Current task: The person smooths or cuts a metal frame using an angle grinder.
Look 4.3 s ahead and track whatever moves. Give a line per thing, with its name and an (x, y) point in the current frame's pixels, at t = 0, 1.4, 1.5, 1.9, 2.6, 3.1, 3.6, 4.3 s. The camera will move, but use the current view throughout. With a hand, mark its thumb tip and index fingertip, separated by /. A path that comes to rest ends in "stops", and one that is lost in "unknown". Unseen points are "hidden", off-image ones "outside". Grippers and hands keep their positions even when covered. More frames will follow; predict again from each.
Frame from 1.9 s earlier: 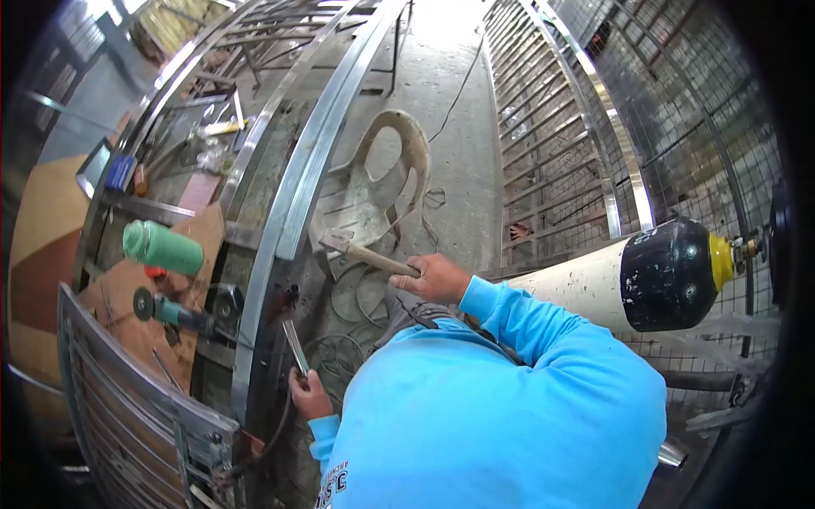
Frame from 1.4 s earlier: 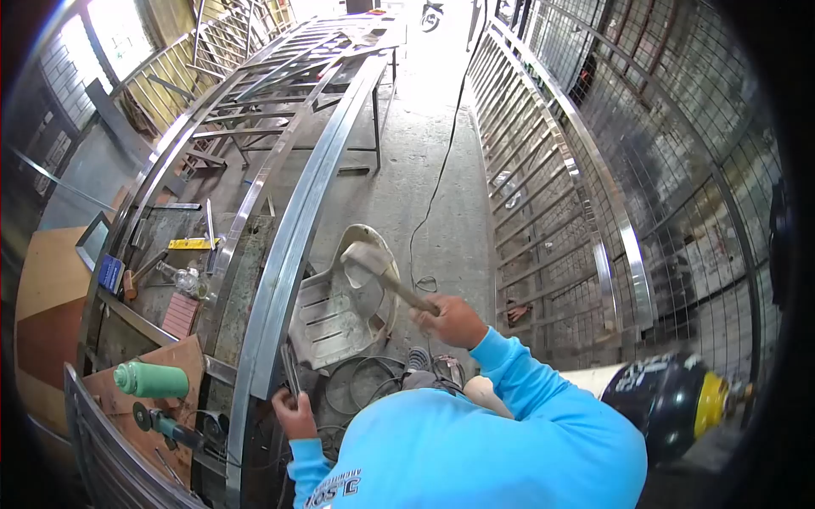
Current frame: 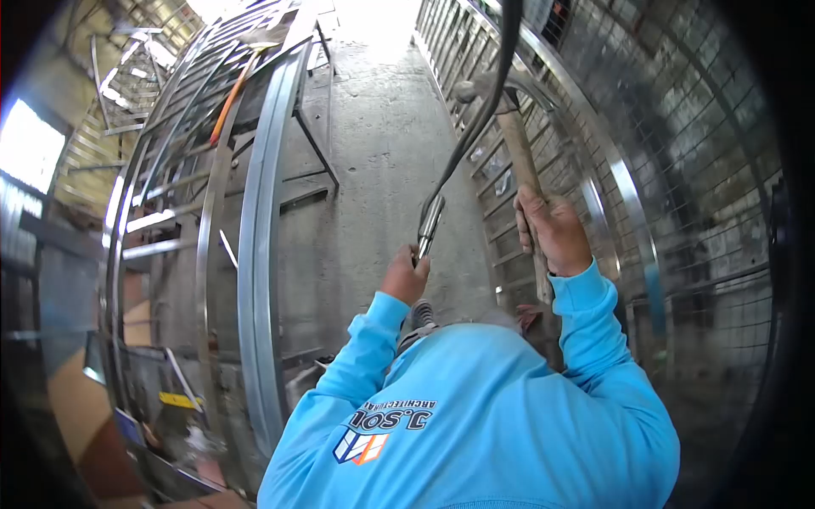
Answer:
claw hammer with wooden handle: (522, 165) (439, 19) (434, 11) outside outside outside outside outside
short shiny steel tube on a rod: (429, 229) outside outside outside outside outside outside outside
left hand: (424, 258)/(416, 253) outside outside outside outside outside outside outside
right hand: (525, 189)/(520, 211) (440, 19)/(446, 25) (434, 11)/(440, 17) outside outside outside outside outside

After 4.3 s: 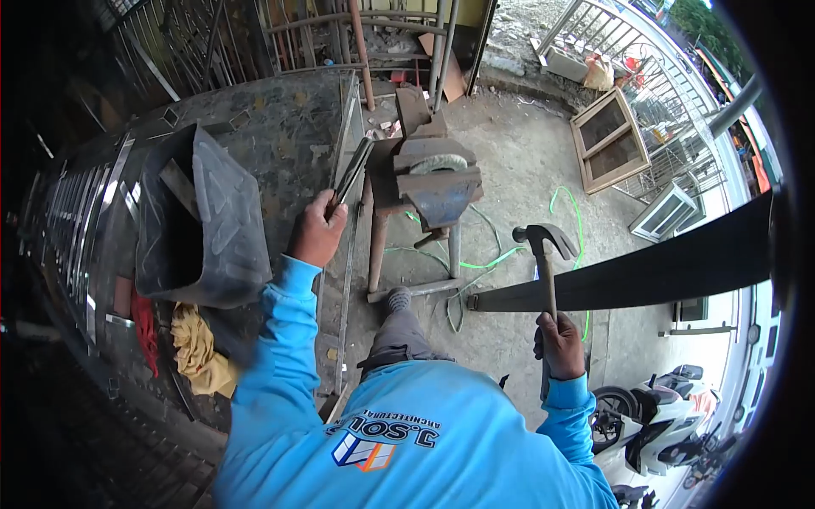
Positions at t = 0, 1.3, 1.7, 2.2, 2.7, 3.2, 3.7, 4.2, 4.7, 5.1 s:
claw hammer with wooden handle: (549, 295) (462, 88) (456, 89) (458, 89) (452, 104) (449, 96) (453, 81) (447, 91) (452, 81) (465, 105)
short shiny steel tube on a rod: (348, 178) (406, 107) (408, 104) (414, 105) (399, 118) (404, 115) (409, 109) (403, 109) (412, 105) (407, 111)
left hand: (343, 205)/(338, 200) (396, 123)/(388, 117) (399, 119)/(390, 119) (406, 119)/(397, 121) (395, 125)/(389, 128) (395, 131)/(386, 132) (392, 124)/(387, 134) (391, 118)/(384, 141) (394, 120)/(388, 144) (389, 125)/(384, 151)
right hand: (545, 314)/(541, 326) (467, 98)/(480, 110) (464, 103)/(480, 113) (470, 100)/(487, 118) (464, 115)/(483, 127) (459, 103)/(477, 115) (461, 93)/(478, 112) (454, 102)/(467, 115) (461, 90)/(481, 109) (469, 113)/(482, 129)

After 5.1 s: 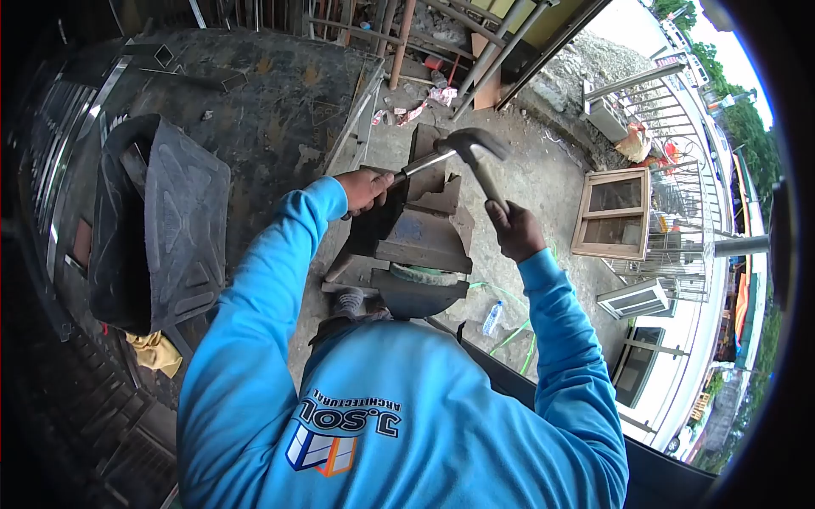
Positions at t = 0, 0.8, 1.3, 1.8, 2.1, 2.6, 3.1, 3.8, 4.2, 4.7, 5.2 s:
claw hammer with wooden handle: (490, 187) (511, 164) (499, 171) (513, 173) (532, 180) (523, 178) (506, 168) (503, 157) (494, 151) (478, 168) (522, 162)
short shiny steel tube on a rod: (420, 165) (418, 162) (418, 167) (421, 170) (420, 170) (400, 177) (396, 168) (395, 168) (393, 172) (397, 171) (403, 172)
left hand: (392, 178)/(376, 204) (384, 178)/(367, 196) (387, 185)/(372, 186) (388, 194)/(375, 186) (385, 197)/(369, 188) (367, 197)/(361, 198) (360, 185)/(355, 213) (360, 183)/(355, 211) (360, 183)/(356, 211) (365, 184)/(361, 210) (380, 185)/(374, 211)
right hand: (490, 205)/(496, 220) (512, 183)/(508, 207) (508, 191)/(517, 217) (516, 193)/(514, 225) (537, 195)/(530, 225) (534, 199)/(525, 229) (515, 190)/(508, 216) (503, 174)/(500, 201) (495, 174)/(496, 200) (483, 185)/(489, 208) (530, 181)/(521, 206)

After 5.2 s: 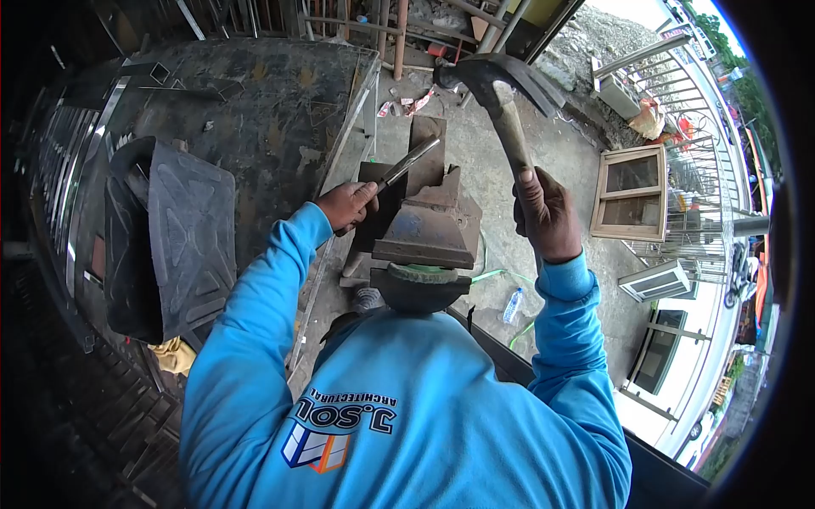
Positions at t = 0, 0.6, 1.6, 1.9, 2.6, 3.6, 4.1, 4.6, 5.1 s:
claw hammer with wooden handle: (516, 150) (470, 168) (488, 151) (470, 166) (484, 176) (486, 188) (462, 184) (457, 180) (455, 178)
short shiny steel tube on a rod: (399, 168) (394, 169) (403, 167) (404, 165) (409, 169) (364, 174) (330, 279) (364, 302) (386, 282)
left hand: (376, 183)/(373, 209) (369, 176)/(369, 206) (381, 182)/(370, 210) (381, 178)/(370, 206) (383, 181)/(375, 208) (335, 216)/(347, 221) (310, 292)/(312, 254) (346, 308)/(342, 276) (341, 277)/(329, 266)
right hand: (524, 171)/(519, 198) (478, 186)/(487, 195) (499, 174)/(511, 206) (483, 186)/(500, 208) (485, 193)/(499, 208) (483, 202)/(508, 205) (463, 200)/(483, 197) (461, 208)/(479, 206) (459, 207)/(477, 206)

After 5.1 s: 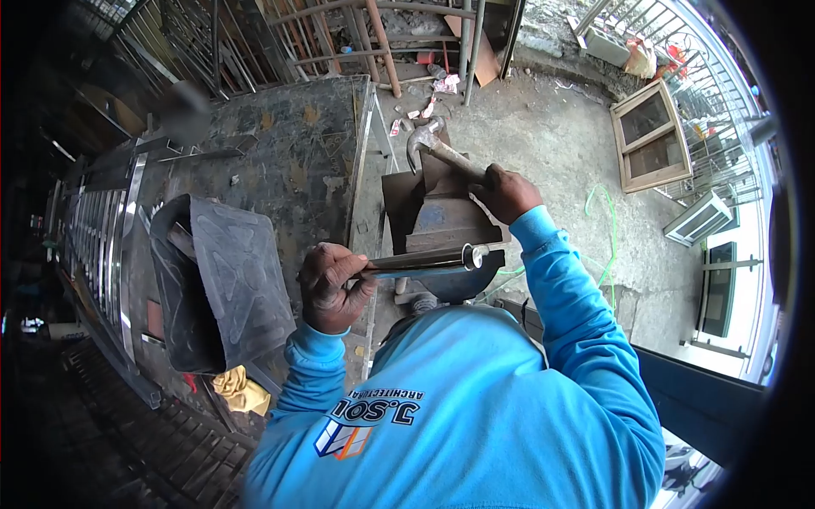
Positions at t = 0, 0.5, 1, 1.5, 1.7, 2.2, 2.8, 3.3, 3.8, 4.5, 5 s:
claw hammer with wooden handle: (463, 164) (466, 154) (511, 151) (481, 153) (496, 143) (489, 148) (459, 156) (508, 149) (560, 224) (549, 238) (561, 251)
short shiny steel tube on a rod: (416, 263) (400, 204) (420, 159) (422, 159) (421, 161) (419, 163) (416, 168) (416, 167) (219, 198) (176, 135) (242, 125)
left hand: (376, 270)/(361, 258) (383, 234)/(371, 219) (409, 178)/(400, 168) (409, 179)/(400, 170) (409, 180)/(400, 175) (406, 175)/(401, 176) (409, 182)/(400, 182) (404, 185)/(399, 183) (224, 200)/(228, 192) (187, 132)/(190, 139) (16, 218)/(29, 218)
right hand: (475, 188)/(492, 183) (476, 178)/(487, 187) (518, 174)/(524, 188) (491, 176)/(509, 182) (502, 165)/(518, 186) (491, 168)/(510, 176) (471, 173)/(492, 180) (518, 170)/(527, 195) (562, 243)/(554, 265) (550, 252)/(545, 278) (566, 250)/(558, 274)

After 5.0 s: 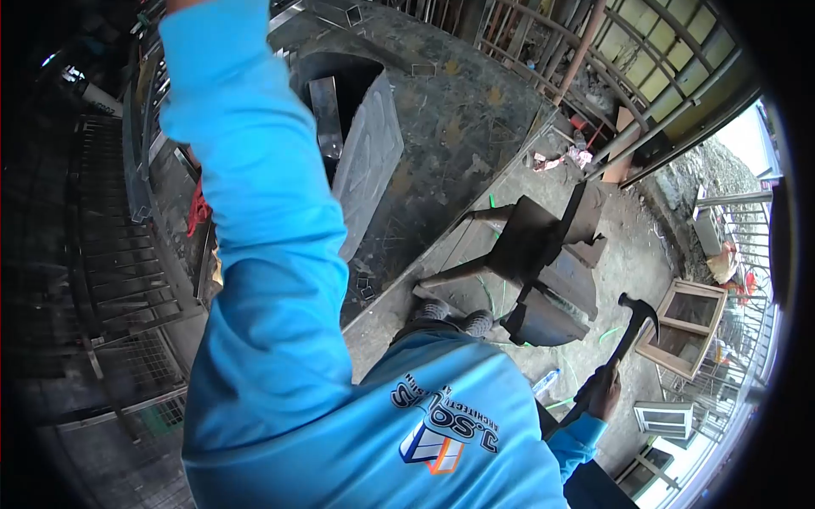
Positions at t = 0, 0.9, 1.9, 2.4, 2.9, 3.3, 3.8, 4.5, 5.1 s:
claw hammer with wooden handle: (615, 359) (637, 356) (647, 239) (623, 242) (649, 236) (648, 243) (627, 243) (606, 250) (641, 282)
short shiny steel tube on a rod: (487, 62) (598, 189) (586, 213) (583, 213) (582, 213) (584, 215) (583, 214) (569, 217) (584, 209)
right hand: (620, 361)/(599, 373) (634, 366)/(612, 374) (635, 259)/(637, 267) (619, 258)/(623, 271) (643, 254)/(642, 270) (639, 263)/(644, 279) (622, 264)/(626, 279) (606, 270)/(614, 281) (638, 297)/(629, 322)

